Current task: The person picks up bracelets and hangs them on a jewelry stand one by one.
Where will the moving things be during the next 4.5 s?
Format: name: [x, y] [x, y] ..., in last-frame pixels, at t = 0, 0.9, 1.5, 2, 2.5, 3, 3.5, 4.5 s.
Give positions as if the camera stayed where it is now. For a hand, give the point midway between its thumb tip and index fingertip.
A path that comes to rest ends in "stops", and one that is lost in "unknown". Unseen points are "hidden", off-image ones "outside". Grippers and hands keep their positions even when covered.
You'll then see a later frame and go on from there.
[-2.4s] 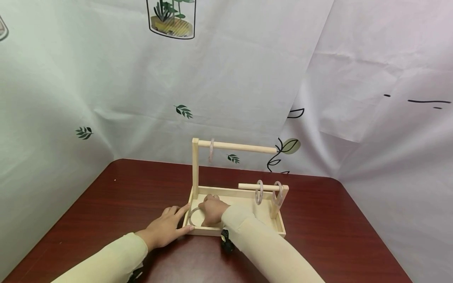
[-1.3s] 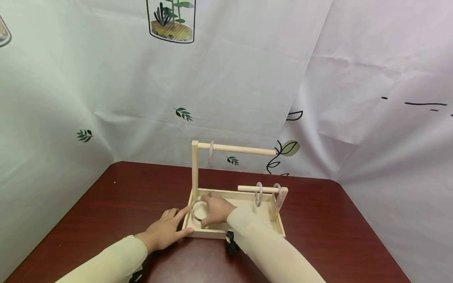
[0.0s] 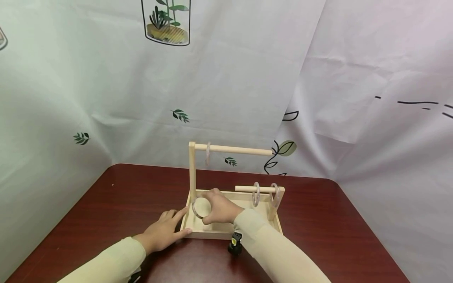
translucent pale pink bracelet: [202, 208] [203, 205] [208, 196] [218, 185] [232, 177] [247, 171] [259, 166] [270, 158]
right hand: [197, 211] [199, 207] [202, 200] [212, 187] [227, 178] [243, 172] [257, 166] [269, 159]

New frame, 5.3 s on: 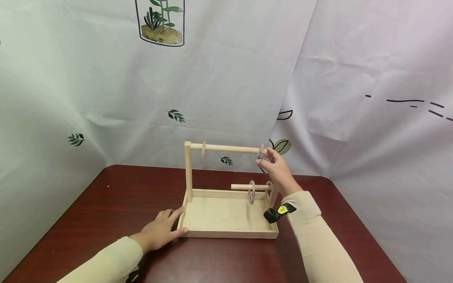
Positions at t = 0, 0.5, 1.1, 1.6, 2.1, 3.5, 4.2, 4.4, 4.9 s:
translucent pale pink bracelet: [261, 155] [258, 155] [254, 155] [249, 156] [243, 155] [233, 155] stops
right hand: [260, 154] [253, 156] [250, 157] [245, 157] [239, 157] [229, 157] stops

